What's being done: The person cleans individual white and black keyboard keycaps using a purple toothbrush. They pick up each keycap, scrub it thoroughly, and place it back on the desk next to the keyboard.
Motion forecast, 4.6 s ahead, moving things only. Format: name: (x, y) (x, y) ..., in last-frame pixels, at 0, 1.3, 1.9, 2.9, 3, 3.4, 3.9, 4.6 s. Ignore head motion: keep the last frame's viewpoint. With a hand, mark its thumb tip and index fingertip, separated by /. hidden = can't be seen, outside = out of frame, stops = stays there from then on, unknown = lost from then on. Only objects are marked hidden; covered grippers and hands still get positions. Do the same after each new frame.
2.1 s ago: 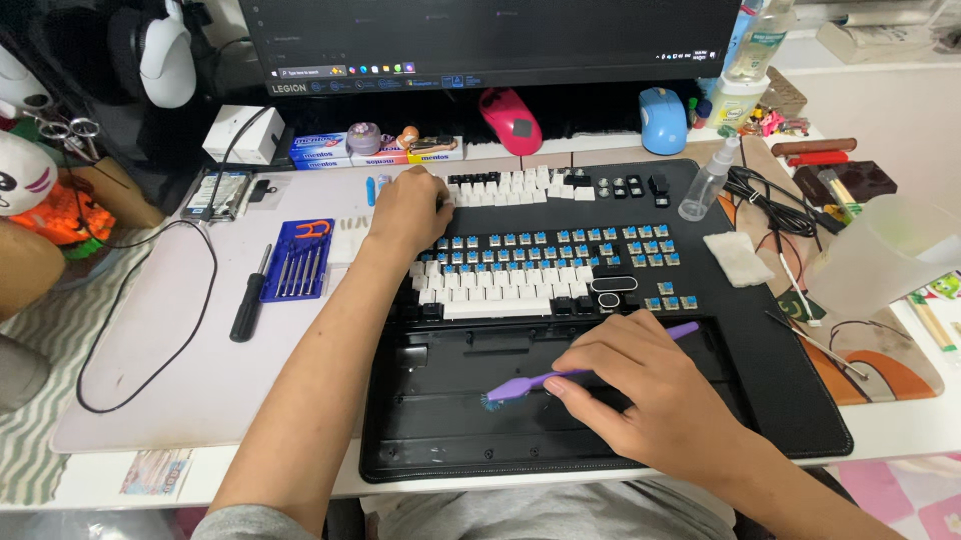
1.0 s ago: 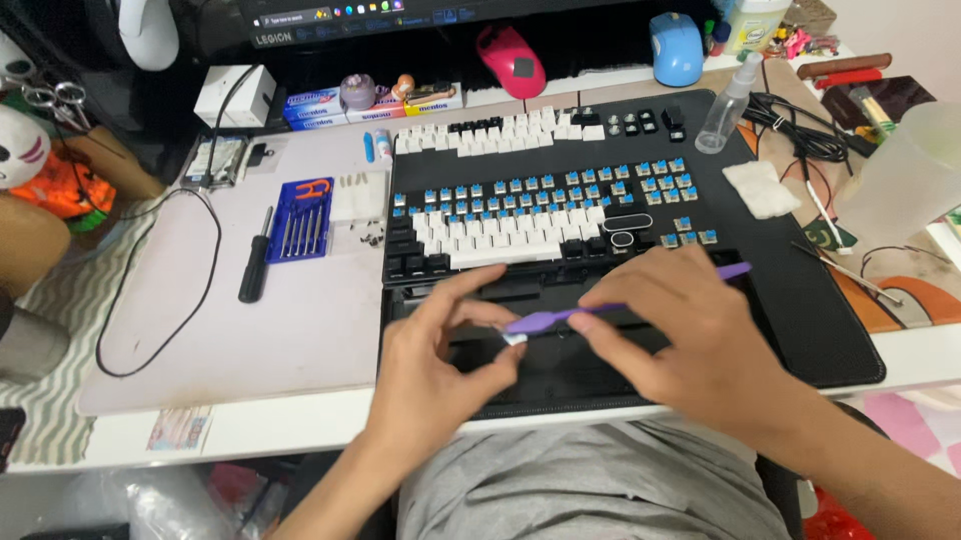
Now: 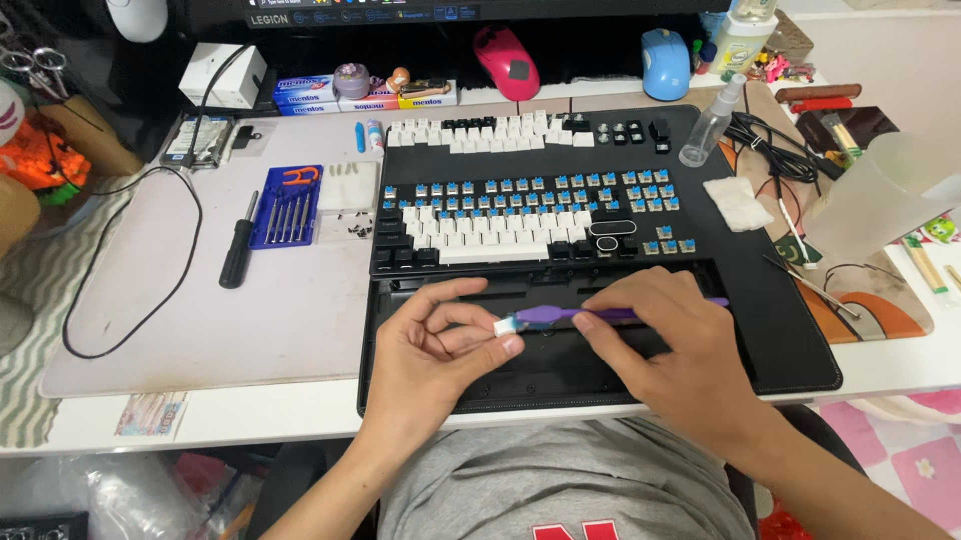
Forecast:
purple toothbrush: (620, 312) (596, 327) (658, 283) (637, 326) (644, 319) (636, 312) (605, 334) (596, 334)
white keycap: (505, 327) (526, 318) (569, 341) (525, 327) (522, 326) (522, 334) (533, 358) (513, 362)
left hand: (514, 348)/(487, 287) (524, 362)/(484, 357) (552, 345)/(591, 332) (529, 350)/(517, 328) (524, 346)/(515, 324) (520, 364)/(509, 337) (542, 378)/(534, 333) (526, 378)/(504, 311)
right hand: (583, 317)/(591, 316) (557, 336)/(567, 331) (626, 283)/(630, 280) (599, 332)/(607, 327) (604, 324)/(617, 321) (600, 314)/(611, 309) (564, 342)/(574, 334) (553, 352)/(561, 341)

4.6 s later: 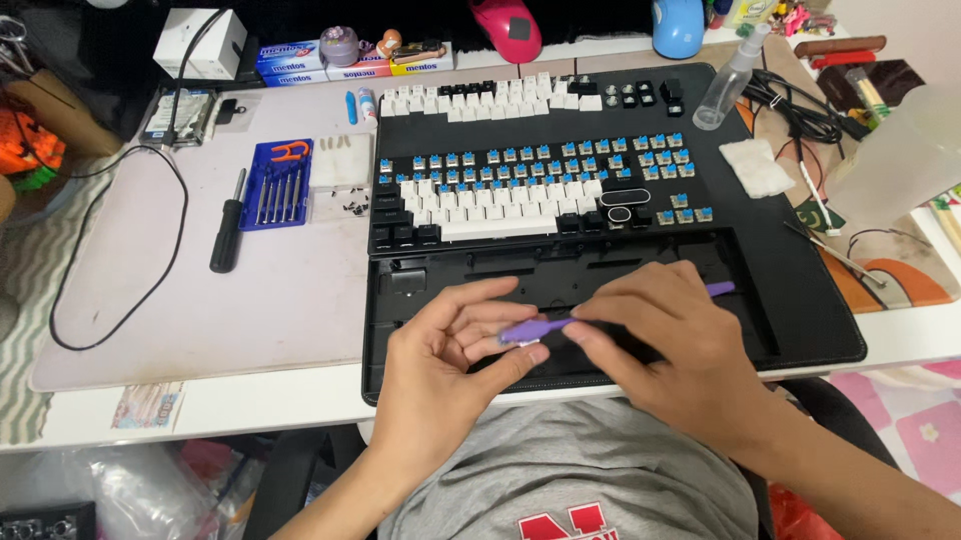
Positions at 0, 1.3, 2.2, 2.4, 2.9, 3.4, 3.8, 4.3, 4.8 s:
purple toothbrush: (617, 310) (625, 305) (637, 313) (634, 305) (646, 294) (662, 284) (645, 290) (633, 312) (633, 339)
white keycap: (529, 342) (515, 325) (520, 319) (529, 324) (531, 325) (514, 301) (440, 215) (435, 178) hidden
left hand: (542, 359)/(517, 287) (537, 353)/(510, 273) (506, 327)/(521, 305) (512, 331)/(527, 302) (515, 330)/(529, 305) (508, 317)/(511, 281) (445, 223)/(441, 210) (428, 187)/(450, 175) (432, 186)/(457, 180)
right hand: (570, 330)/(580, 319) (584, 315)/(594, 311) (592, 322)/(599, 318) (590, 312)/(598, 308) (600, 307)/(613, 304) (605, 303)/(614, 294) (597, 308)/(604, 301) (584, 335)/(591, 326) (578, 366)/(585, 356)

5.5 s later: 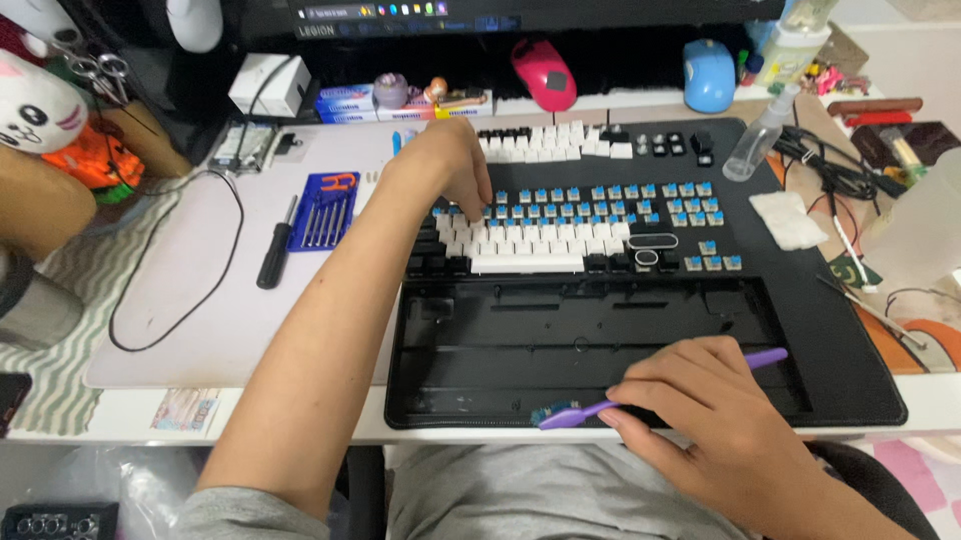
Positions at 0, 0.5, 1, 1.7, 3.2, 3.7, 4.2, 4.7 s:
purple toothbrush: (662, 388) (666, 388) (668, 385) (677, 370) (673, 357) (673, 363) (660, 376) (707, 352)
white keycap: hidden hidden hidden (527, 372) (544, 368) (546, 363) (555, 380) (548, 368)
left hand: (480, 223)/(485, 207) (472, 157)/(495, 145) (485, 171)/(487, 170) (530, 384)/(540, 326) (552, 392)/(547, 360) (553, 391)/(551, 372) (561, 409)/(549, 327) (556, 388)/(551, 373)
right hand: (604, 414)/(614, 404) (613, 412)/(619, 404) (615, 408)/(624, 396) (631, 374)/(641, 372) (634, 355)/(644, 352) (632, 362)/(642, 360) (605, 383)/(614, 381) (644, 352)/(656, 355)

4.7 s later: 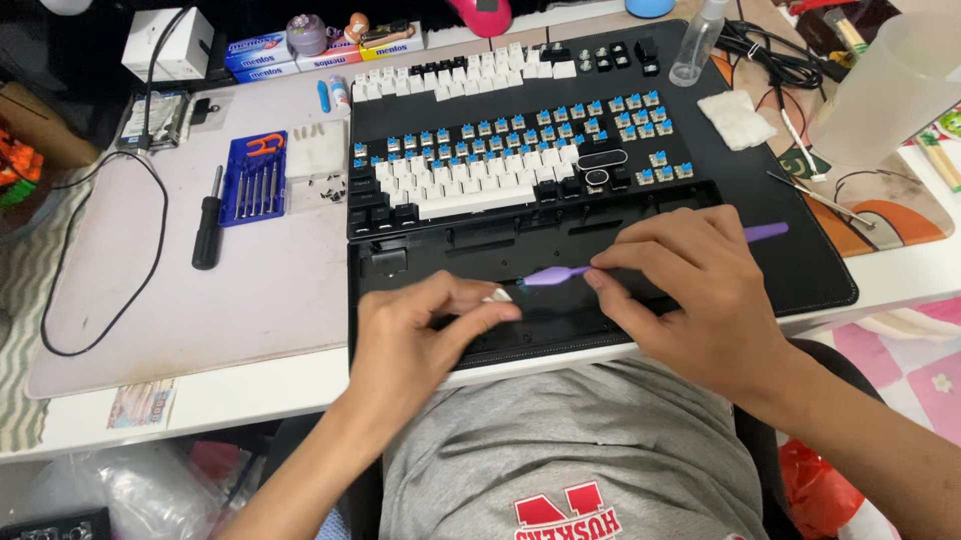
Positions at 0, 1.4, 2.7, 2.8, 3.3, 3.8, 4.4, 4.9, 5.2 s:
purple toothbrush: (653, 255) (636, 279) (674, 246) (675, 245) (662, 256) (612, 277) (632, 275) (616, 273) (611, 274)
white keycap: (497, 297) hidden hidden hidden (434, 162) stops
white keycap: hidden hidden (478, 156) (505, 217) (522, 283) (517, 284) (516, 293) (516, 283) (509, 284)
left hand: (508, 316)/(502, 303) (460, 154)/(432, 156) (472, 171)/(482, 134) (514, 241)/(502, 175) (530, 305)/(489, 225) (529, 313)/(487, 236) (523, 318)/(499, 247) (525, 310)/(519, 268) (524, 313)/(511, 274)
right hand: (593, 266)/(603, 267) (577, 300)/(583, 296) (615, 259)/(625, 252) (621, 251)/(634, 249) (606, 261)/(615, 262) (564, 289)/(567, 285) (565, 292)/(572, 296) (578, 281)/(586, 277) (573, 281)/(581, 277)

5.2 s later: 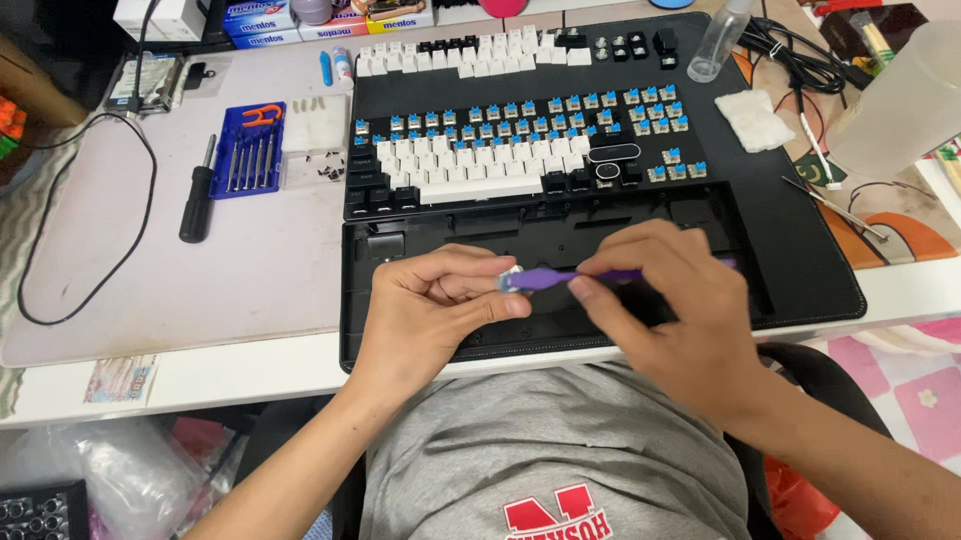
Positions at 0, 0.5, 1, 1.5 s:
purple toothbrush: (619, 273) (629, 266) (633, 264) (661, 247)
white keycap: (510, 278) (520, 282) (519, 283) (466, 200)
left hand: (525, 309)/(513, 266) (526, 307)/(515, 248) (525, 303)/(511, 233) (476, 212)/(471, 186)
right hand: (578, 278)/(587, 274) (584, 269)/(590, 266) (587, 267)/(597, 267) (616, 246)/(623, 247)

